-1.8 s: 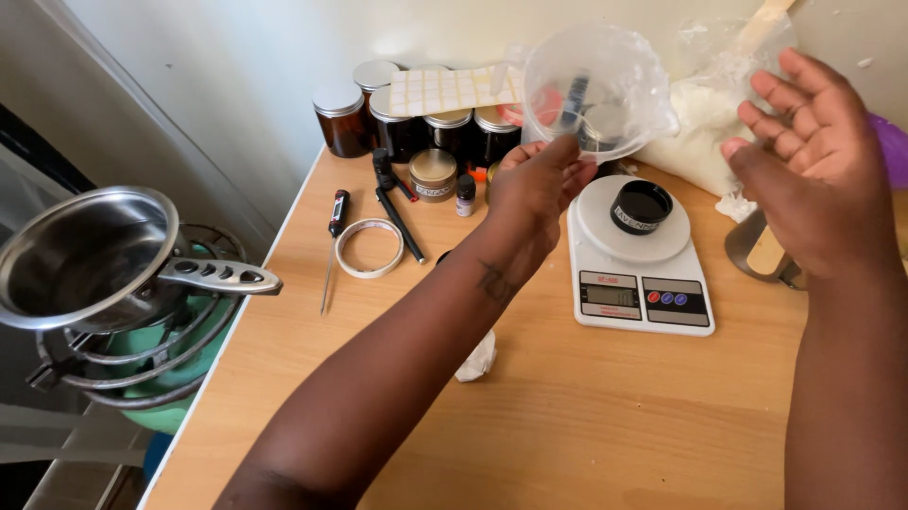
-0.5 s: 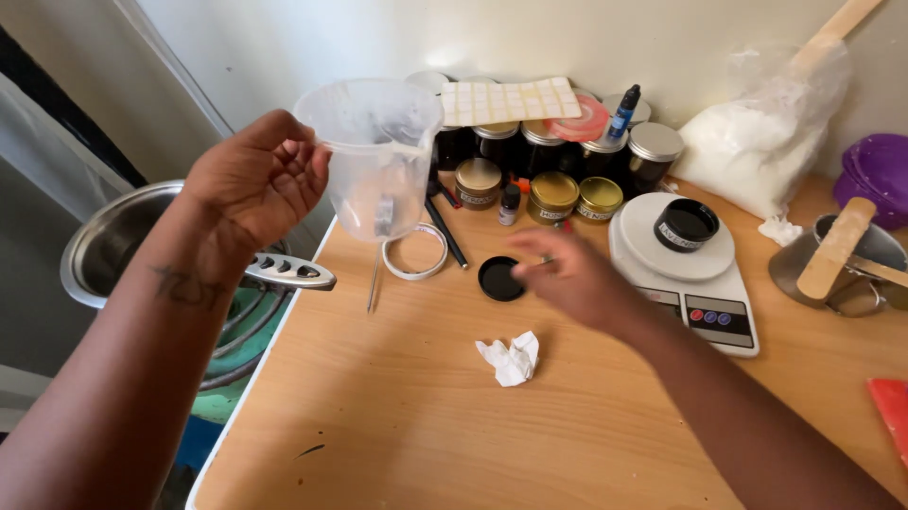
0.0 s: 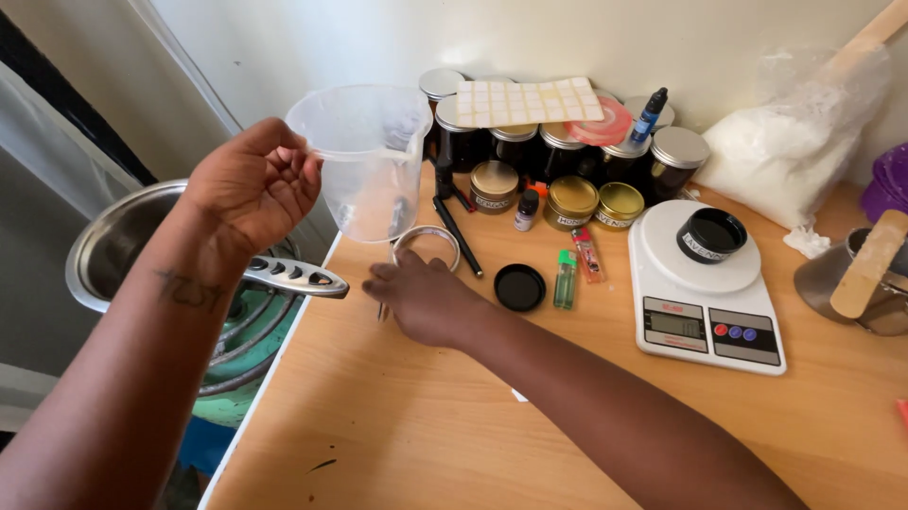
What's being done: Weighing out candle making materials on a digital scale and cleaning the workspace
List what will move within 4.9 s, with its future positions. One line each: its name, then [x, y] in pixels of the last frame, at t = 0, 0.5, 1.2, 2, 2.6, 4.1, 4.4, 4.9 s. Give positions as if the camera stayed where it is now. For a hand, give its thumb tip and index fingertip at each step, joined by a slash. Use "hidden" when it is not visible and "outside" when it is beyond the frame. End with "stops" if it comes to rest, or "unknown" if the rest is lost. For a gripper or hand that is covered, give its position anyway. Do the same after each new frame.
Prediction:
clear plastic measuring jug: [366, 159] [371, 158] [403, 153] stops
digital probe thermometer: [393, 241] [424, 287] [414, 312] stops
thin white tape roll: [427, 251] [462, 315] [465, 343] stops
crumpled white tissue: [519, 394] [519, 394] [523, 384] [551, 292] [549, 289] [571, 318] [546, 295] [566, 307]
left hand: [302, 144]/[292, 150] [315, 143]/[301, 147] [336, 132]/[332, 148] [579, 325]/[559, 267] [557, 307]/[540, 297] [571, 314]/[556, 279] [574, 322]/[542, 279] [570, 319]/[550, 280]
right hand: [397, 306]/[370, 289] [441, 368]/[430, 364] [506, 366]/[510, 348] [559, 289]/[547, 293] [565, 281]/[559, 293] [553, 284]/[555, 331] [550, 288]/[541, 279] [558, 285]/[562, 272]

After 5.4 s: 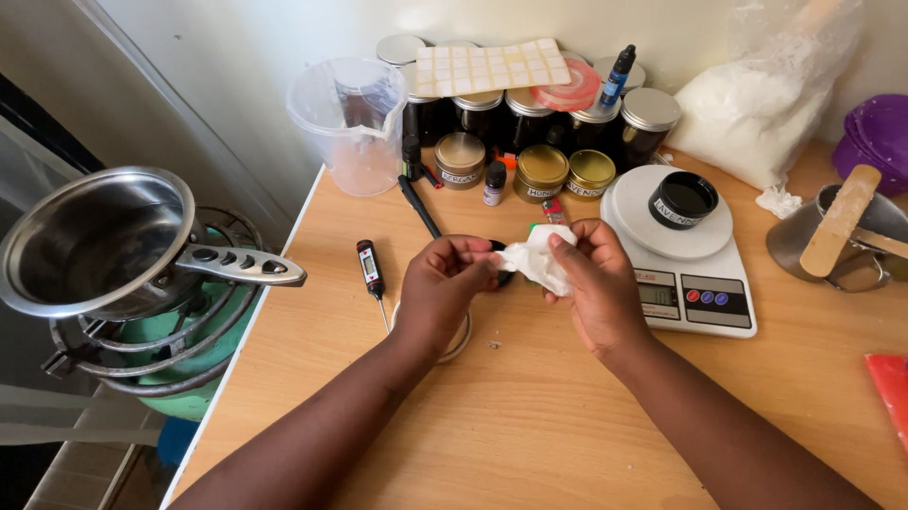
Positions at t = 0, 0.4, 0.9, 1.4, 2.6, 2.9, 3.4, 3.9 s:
crumpled white tissue: [539, 259] [534, 307] [524, 292] [487, 261] [520, 296] [507, 277] [524, 275] [572, 249]
left hand: [499, 264]/[488, 249] [537, 281]/[549, 284] [534, 306]/[533, 314] [475, 233]/[495, 241] [520, 314]/[521, 324] [519, 276]/[520, 273] [517, 294]/[538, 257] [499, 275]/[498, 269]
right hand: [556, 238]/[567, 235] [544, 265]/[547, 213] [587, 243]/[519, 201] [647, 205]/[544, 185] [570, 248]/[485, 250] [579, 223]/[493, 240] [512, 265]/[503, 236] [555, 224]/[573, 223]

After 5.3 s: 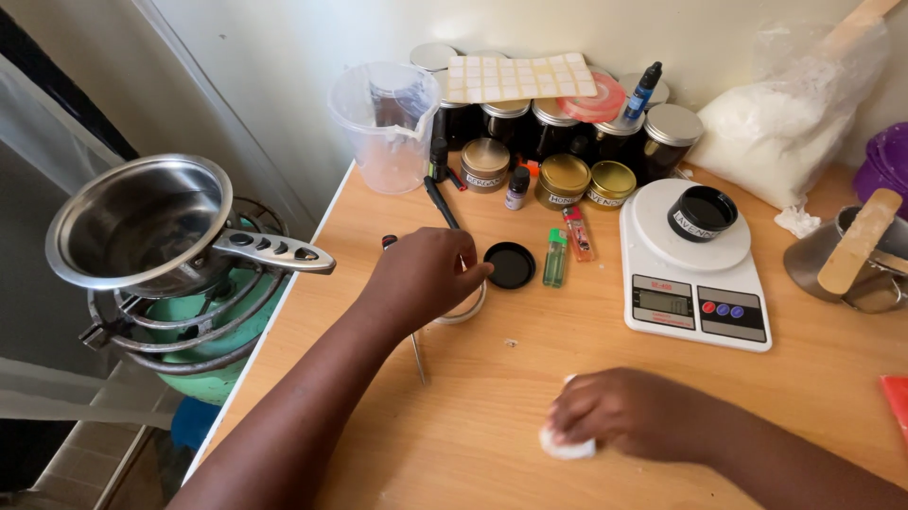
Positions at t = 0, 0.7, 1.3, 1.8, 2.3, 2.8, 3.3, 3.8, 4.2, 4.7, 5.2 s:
crumpled white tissue: [566, 436] [440, 425] [688, 403] [567, 460] [654, 392] [547, 362] [576, 347] [573, 440] [788, 405] [839, 329] [839, 329]
left hand: [488, 265]/[465, 276] [480, 249]/[462, 263] [487, 251]/[469, 267] [492, 286]/[471, 300] [495, 295]/[487, 301] [551, 346]/[554, 329] [508, 353]/[538, 313] [483, 315]/[509, 303] [489, 314]/[512, 307] [485, 302]/[505, 298] [492, 310]/[506, 309]
right hand: [582, 435]/[555, 444] [456, 438]/[426, 427] [698, 440]/[683, 419] [569, 490]/[546, 463] [656, 382]/[648, 393] [554, 351]/[549, 348] [582, 355]/[557, 329] [581, 463]/[554, 451] [805, 405]/[780, 415] [725, 385]/[774, 406] [496, 294]/[492, 244]

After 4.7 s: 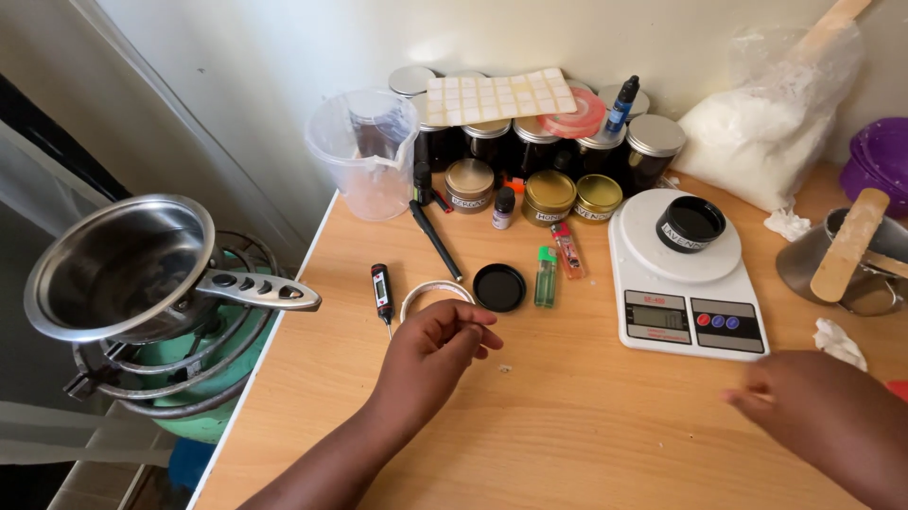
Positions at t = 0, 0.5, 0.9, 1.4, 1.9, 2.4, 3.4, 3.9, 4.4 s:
round black lid: [498, 288] [495, 290] [601, 227] [521, 313] [583, 258] [702, 206] [695, 213] [694, 214] [685, 210]
left hand: [473, 329]/[493, 322] [481, 336]/[495, 334] [478, 333]/[497, 330] [446, 291]/[510, 318] [443, 293]/[498, 303] [450, 312]/[495, 318] [447, 311]/[489, 319] [448, 311]/[489, 319] [445, 304]/[484, 312]
right hand: [724, 394]/[775, 414] [486, 316]/[480, 264] [576, 257]/[588, 190] [520, 357]/[503, 291] [569, 291]/[554, 231] [693, 229]/[677, 179] [685, 234]/[672, 191] [685, 237]/[672, 195] [662, 173]/[694, 202]

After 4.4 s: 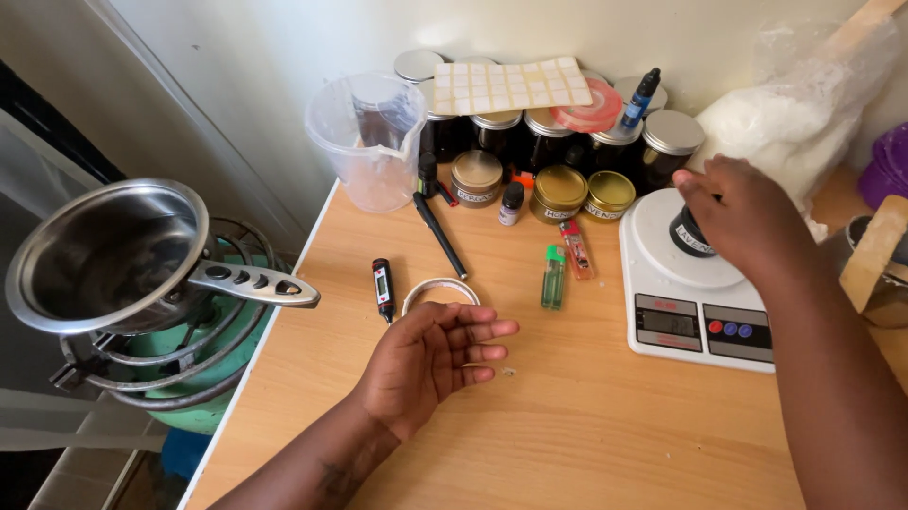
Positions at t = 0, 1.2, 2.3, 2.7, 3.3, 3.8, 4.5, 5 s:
left hand: [452, 309]/[492, 317] [454, 311]/[491, 318] [615, 308]/[601, 290] [705, 263]/[663, 171] [710, 256]/[672, 180] [710, 252]/[672, 183] [712, 251]/[677, 185] [723, 263]/[672, 185]
right hand: [681, 175]/[713, 206] [685, 201]/[700, 211] [701, 207]/[723, 197] [690, 234]/[692, 187] [687, 242]/[688, 191] [688, 243]/[690, 204] [691, 244]/[693, 196] [696, 218]/[714, 189]

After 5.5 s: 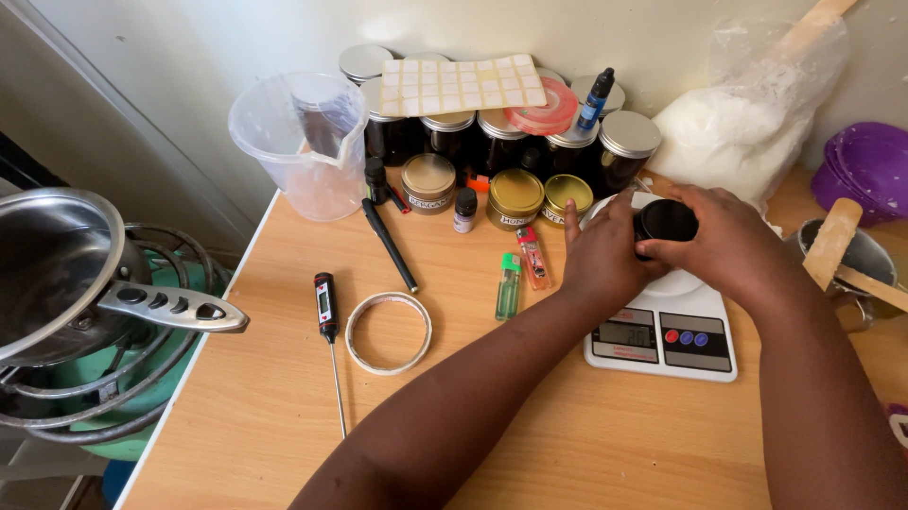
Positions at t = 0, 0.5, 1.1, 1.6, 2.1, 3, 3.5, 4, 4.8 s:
round black lid: [667, 222] [664, 220] [668, 216] [683, 205] [741, 184] [718, 197] [716, 198] [688, 202] [504, 363]
left hand: [678, 262]/[634, 191] [673, 260]/[634, 192] [675, 264]/[634, 191] [681, 268]/[635, 191] [679, 269]/[639, 192] [678, 269]/[640, 192] [689, 267]/[642, 189] [607, 245]/[655, 183] [496, 368]/[501, 305]
right hand: [643, 250]/[660, 189] [644, 245]/[659, 192] [642, 238]/[690, 197] [661, 214]/[679, 181] [756, 172]/[744, 169] [714, 188]/[709, 172] [709, 188]/[708, 172] [703, 187]/[680, 178] [511, 322]/[505, 326]

